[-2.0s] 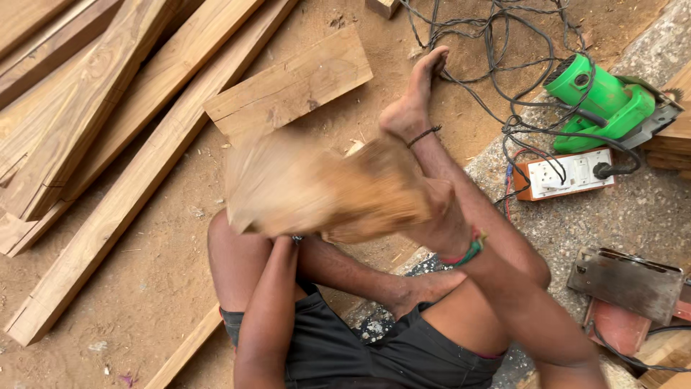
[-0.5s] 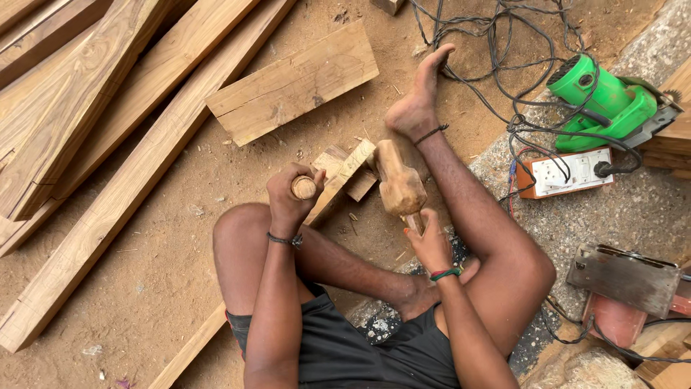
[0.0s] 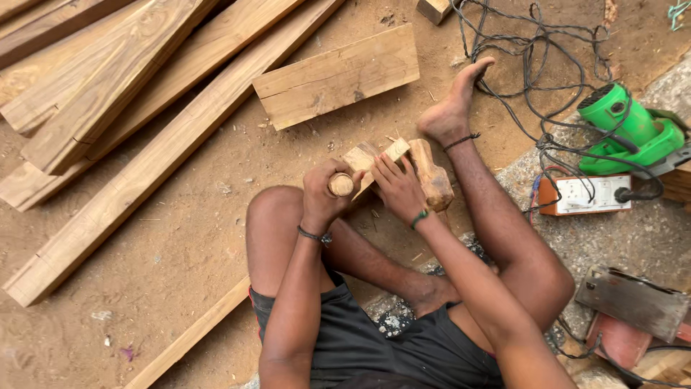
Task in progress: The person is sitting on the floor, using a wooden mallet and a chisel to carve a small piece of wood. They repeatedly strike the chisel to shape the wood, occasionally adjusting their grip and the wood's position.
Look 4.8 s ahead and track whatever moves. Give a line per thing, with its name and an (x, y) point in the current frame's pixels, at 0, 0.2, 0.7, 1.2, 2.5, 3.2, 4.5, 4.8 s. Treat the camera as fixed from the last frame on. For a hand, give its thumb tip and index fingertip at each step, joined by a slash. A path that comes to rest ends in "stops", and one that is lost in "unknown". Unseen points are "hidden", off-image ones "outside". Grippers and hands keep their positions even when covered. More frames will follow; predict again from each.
wooden-handled chisel: (341, 186) (330, 178) (417, 221) (484, 260) (499, 261) (473, 247) (403, 141) (412, 153)
long narrow wooden plank: (225, 306) (225, 306) (225, 306) (225, 306) (232, 307) (239, 312) (240, 296) (240, 296)
left hand: (363, 172)/(348, 173) (355, 167)/(340, 170) (432, 241)/(427, 204) (260, 228)/(233, 199) (251, 297)/(232, 280) (255, 299)/(236, 280) (421, 159)/(413, 150) (428, 170)/(423, 152)
right hand: (385, 184)/(375, 170) (403, 224)/(402, 221) (407, 260)/(409, 232) (449, 282)/(440, 287) (455, 274)/(448, 274) (439, 264)/(436, 262) (425, 224)/(458, 205) (430, 225)/(455, 206)

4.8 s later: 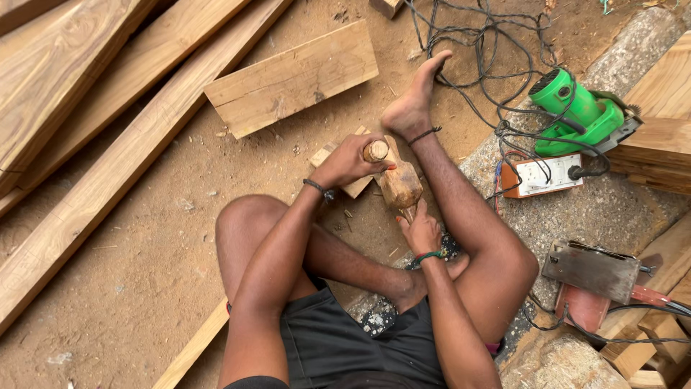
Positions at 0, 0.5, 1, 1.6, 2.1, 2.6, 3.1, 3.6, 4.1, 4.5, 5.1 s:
wooden mallet: (402, 186) (402, 187) (402, 184) (401, 188) (404, 183) (405, 186) (597, 201) (437, 148) (511, 238) (509, 201) (513, 191)
wooden-handled chisel: (376, 152) (366, 142) (367, 143) (368, 147) (366, 146) (368, 146) (369, 148) (371, 147) (337, 141) (369, 137) (378, 135)
left hand: (394, 167)/(386, 149) (385, 153)/(370, 145) (385, 156)/(370, 145) (385, 162)/(376, 147) (384, 162)/(371, 150) (386, 164)/(378, 145) (387, 165)/(379, 150) (389, 164)/(380, 147) (363, 151)/(349, 145) (390, 148)/(379, 141) (398, 149)/(385, 144)
right hand: (401, 219)/(424, 198) (399, 219)/(423, 202) (401, 215)/(405, 212) (402, 218)/(405, 219) (404, 215)/(409, 217) (403, 221)/(409, 218) (622, 203)/(641, 192) (453, 189)/(480, 179) (473, 279)/(489, 273) (478, 251)/(487, 254) (478, 242)/(485, 245)

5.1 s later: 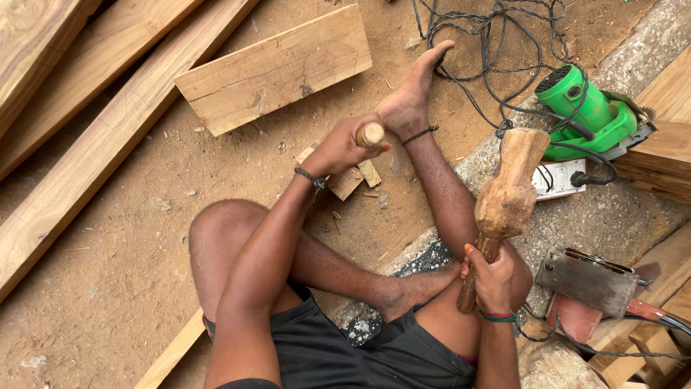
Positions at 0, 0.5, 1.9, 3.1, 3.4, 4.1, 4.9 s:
wooden mallet: (507, 200) (498, 201) (605, 209) (437, 208) (392, 201) (397, 173) (397, 173)
wooden-handled chisel: (369, 135) (369, 134) (369, 131) (323, 108) (340, 167) (455, 261) (457, 248)
long narrow wooden plank: (189, 335) (189, 335) (189, 335) (189, 335) (189, 335) (189, 335) (199, 274)
left hand: (389, 152)/(376, 145) (389, 151)/(374, 139) (388, 149)/(375, 136) (355, 120)/(340, 116) (360, 169)/(344, 159) (342, 303)/(309, 260) (198, 271)/(168, 258)
right hand: (467, 249)/(475, 251) (464, 249)/(473, 251) (508, 247)/(523, 242) (418, 267)/(420, 266) (391, 259)/(400, 254) (424, 297)/(412, 290) (423, 279)/(419, 273)

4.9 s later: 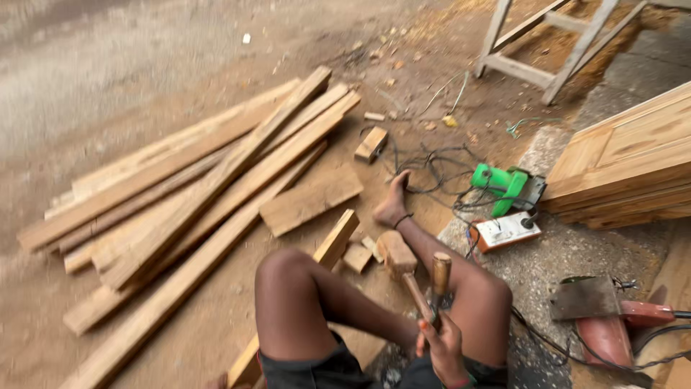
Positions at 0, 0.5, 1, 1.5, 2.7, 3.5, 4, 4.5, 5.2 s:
wooden-handled chisel: (439, 286) (456, 291) (449, 286) (438, 278) (421, 283) (422, 285) (423, 281) (415, 282) (394, 251)
long narrow wooden plank: (246, 362) (99, 238) (84, 267) (177, 388) outside outside outside outside (325, 275)
left hand: (245, 372)/(222, 363) (96, 273)/(55, 296) outside (157, 388)/outside (244, 379)/(228, 375) outside/(234, 387) outside outside/(247, 378) (233, 289)/(224, 283)
right hand: (423, 320)/(423, 323) (445, 319)/(441, 329) (436, 315)/(432, 322) (427, 309)/(428, 315) (408, 312)/(410, 318) (407, 312)/(411, 318) (408, 309)/(410, 316) (401, 310)/(406, 315) (376, 273)/(378, 269)

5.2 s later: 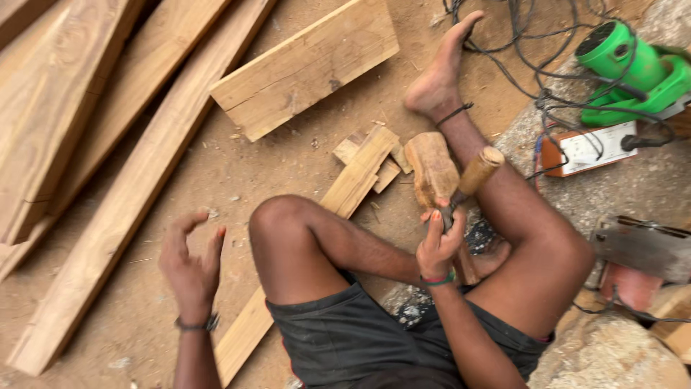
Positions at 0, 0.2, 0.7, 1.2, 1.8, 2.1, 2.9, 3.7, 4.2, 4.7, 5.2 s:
wooden-handled chisel: (471, 182) (400, 173) (422, 152) (427, 148) (428, 156) (424, 148) (414, 132) hidden hidden (431, 153) (434, 182)
left hand: (225, 234)/(208, 223) (348, 192)/(348, 141) (432, 171)/(428, 160) (436, 164)/(433, 152) (438, 172)/(438, 157) (431, 179)/(440, 161) (432, 169)/(428, 158) (436, 172)/(445, 146) (437, 173)/(446, 143) (436, 171)/(440, 155) (438, 194)/(439, 178)
right hand: (437, 213)/(438, 202) (399, 205)/(410, 192) (426, 191)/(427, 187) (409, 205)/(410, 204) (499, 132)/(492, 131) (402, 82)/(409, 103) (386, 103)/(398, 108) (396, 106)/(408, 111) (398, 109)/(410, 114) (428, 89)/(434, 96) (430, 87)/(422, 106)

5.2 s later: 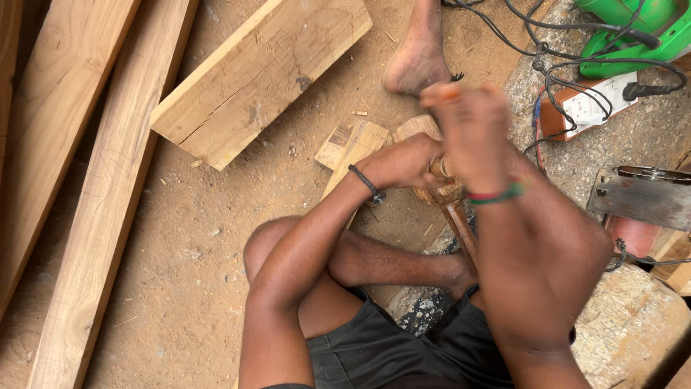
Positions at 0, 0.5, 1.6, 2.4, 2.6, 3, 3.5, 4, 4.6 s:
wooden-handled chisel: (441, 168) (432, 165) (420, 152) (411, 162) (407, 170) (399, 166) (391, 146) (397, 147) (399, 172)
left hand: (446, 182)/(445, 161) (437, 183)/(441, 162) (426, 171)/(430, 149) (414, 182)/(417, 167) (410, 186)/(412, 170) (401, 182)/(410, 164) (399, 161)/(404, 146) (413, 165)/(406, 153) (408, 183)/(405, 168)
right hand: (444, 85)/(426, 93) (512, 90)/(457, 97) (504, 102)/(469, 91) (434, 112)/(409, 109) (509, 136)/(451, 118) (438, 122)/(407, 123) (420, 136)/(404, 135) (475, 173)/(447, 150) (534, 169)/(462, 108)

